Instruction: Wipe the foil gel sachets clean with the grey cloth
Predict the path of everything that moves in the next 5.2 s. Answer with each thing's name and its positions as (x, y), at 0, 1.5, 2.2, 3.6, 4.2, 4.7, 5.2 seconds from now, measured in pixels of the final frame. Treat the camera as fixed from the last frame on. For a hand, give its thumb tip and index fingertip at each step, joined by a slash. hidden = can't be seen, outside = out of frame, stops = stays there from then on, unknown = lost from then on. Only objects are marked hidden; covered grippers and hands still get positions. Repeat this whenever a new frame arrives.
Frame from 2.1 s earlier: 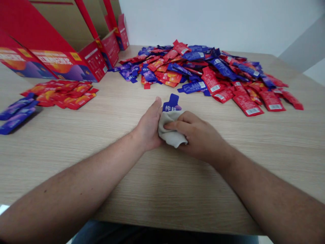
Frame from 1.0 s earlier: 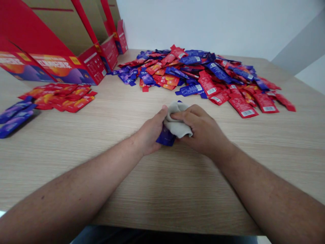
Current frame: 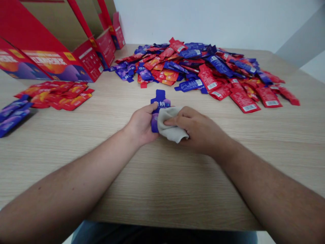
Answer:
purple foil gel sachet: (160, 113) (166, 113) (171, 122) (160, 124) (158, 124) (166, 127) (164, 127)
light grey cloth: (171, 125) (172, 122) (176, 117) (172, 128) (188, 114) (196, 110) (181, 131)
left hand: (160, 104)/(171, 102) (159, 97)/(178, 101) (164, 102)/(184, 109) (161, 105)/(170, 106) (155, 102)/(170, 103) (167, 106)/(165, 110) (167, 103)/(164, 110)
right hand: (174, 137)/(164, 125) (172, 135)/(164, 122) (179, 127)/(170, 113) (175, 139)/(165, 127) (184, 113)/(181, 108) (188, 109)/(188, 103) (174, 134)/(170, 125)

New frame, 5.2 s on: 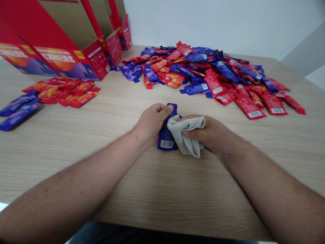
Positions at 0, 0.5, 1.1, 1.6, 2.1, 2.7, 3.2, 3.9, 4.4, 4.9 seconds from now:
purple foil gel sachet: (169, 129) (170, 122) (166, 124) (175, 136) (169, 126) (167, 124) (166, 123) (169, 129) stops
light grey cloth: (186, 134) (194, 122) (184, 123) (185, 122) (175, 128) (173, 135) (178, 127) (177, 123) (183, 118) (178, 122)
left hand: (173, 105)/(170, 112) (166, 104)/(178, 104) (165, 104)/(173, 107) (179, 113)/(191, 122) (167, 104)/(181, 112) (165, 104)/(177, 112) (165, 102)/(176, 108) (167, 104)/(187, 112) stops
right hand: (179, 137)/(175, 127) (187, 119)/(187, 113) (182, 130)/(177, 119) (183, 125)/(178, 116) (176, 137)/(168, 126) (175, 145)/(166, 134) (177, 141)/(168, 130) (179, 133)/(171, 121) (183, 129)/(175, 116) (180, 132)/(172, 118)

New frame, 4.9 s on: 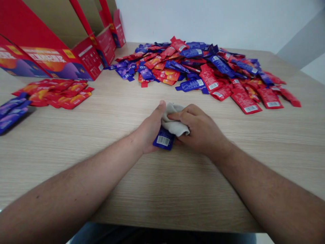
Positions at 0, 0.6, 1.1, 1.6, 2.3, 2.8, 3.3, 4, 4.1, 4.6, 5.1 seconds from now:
purple foil gel sachet: (167, 129) (167, 129) (164, 127) (160, 121) (162, 121) (161, 123) (165, 131) (165, 131) (164, 131) (164, 130) (163, 127)
light grey cloth: (174, 120) (173, 129) (177, 121) (173, 130) (167, 135) (168, 132) (171, 130) (172, 130) (171, 130) (172, 133) (171, 143)
left hand: (163, 102)/(184, 112) (163, 102)/(183, 112) (162, 102)/(178, 112) (157, 103)/(169, 107) (159, 103)/(170, 109) (155, 100)/(171, 108) (163, 102)/(183, 113) (164, 100)/(183, 114) (163, 99)/(182, 114) (161, 98)/(179, 113) (159, 95)/(175, 112)
right hand: (177, 130)/(168, 117) (174, 137)/(165, 126) (178, 134)/(169, 122) (175, 139)/(166, 129) (169, 144)/(160, 133) (169, 144)/(161, 133) (174, 138)/(164, 127) (173, 141)/(162, 129) (172, 143)/(162, 131) (174, 144)/(163, 134) (175, 156)/(162, 147)

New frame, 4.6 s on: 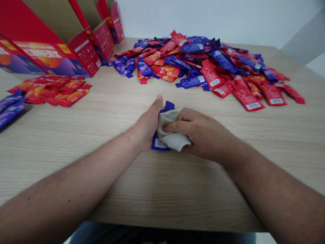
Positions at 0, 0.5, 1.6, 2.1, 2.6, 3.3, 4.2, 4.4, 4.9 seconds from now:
purple foil gel sachet: (164, 127) (163, 125) (162, 125) (158, 123) (160, 124) (165, 127) (170, 123) stops
light grey cloth: (172, 131) (171, 141) (167, 136) (186, 114) (186, 114) (182, 120) (190, 113) (183, 114) (173, 130)
left hand: (161, 94)/(179, 110) (158, 92)/(175, 109) (158, 94)/(174, 107) (150, 90)/(173, 103) (161, 92)/(164, 102) (168, 109)/(168, 102) (170, 103)/(182, 112) (164, 99)/(181, 112) (162, 94)/(180, 109)
right hand: (174, 142)/(163, 132) (175, 154)/(161, 145) (169, 146)/(157, 135) (181, 111)/(177, 108) (181, 114)/(179, 108) (178, 125)/(175, 120) (182, 111)/(182, 106) (181, 119)/(176, 111) (174, 138)/(164, 128)

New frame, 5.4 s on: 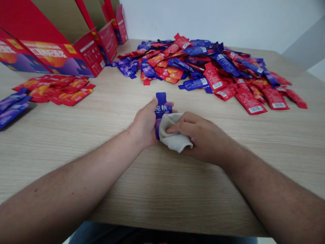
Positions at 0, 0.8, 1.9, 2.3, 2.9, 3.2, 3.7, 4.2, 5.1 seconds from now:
purple foil gel sachet: (163, 117) (168, 131) (166, 128) (169, 132) (163, 135) (158, 133) (168, 131) (165, 124) (173, 123)
light grey cloth: (174, 133) (177, 124) (179, 145) (181, 118) (188, 118) (190, 115) (198, 111) (176, 127) (187, 118)
left hand: (159, 97)/(172, 105) (167, 97)/(181, 112) (157, 97)/(175, 108) (170, 100)/(181, 111) (164, 84)/(166, 107) (162, 85)/(162, 104) (168, 114)/(168, 104) (171, 105)/(168, 104) (172, 103)/(185, 112)
right hand: (175, 146)/(165, 135) (179, 133)/(170, 121) (183, 156)/(172, 153) (181, 122)/(175, 112) (183, 116)/(182, 113) (187, 113)/(186, 109) (191, 109)/(191, 104) (173, 134)/(169, 126) (180, 118)/(181, 114)

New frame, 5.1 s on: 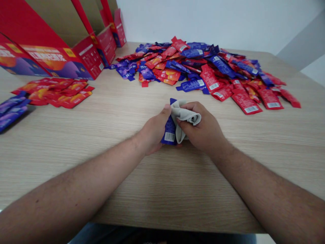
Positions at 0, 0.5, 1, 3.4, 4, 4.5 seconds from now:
purple foil gel sachet: (171, 124) (167, 119) (167, 116) outside (24, 106) (9, 102)
light grey cloth: (184, 119) (173, 127) (176, 132) hidden hidden (194, 117)
left hand: (170, 104)/(183, 113) (161, 97)/(175, 110) (160, 99)/(172, 109) outside (19, 104)/(9, 100) outside
right hand: (177, 119)/(178, 115) (174, 140)/(166, 129) (179, 144)/(169, 134) unknown

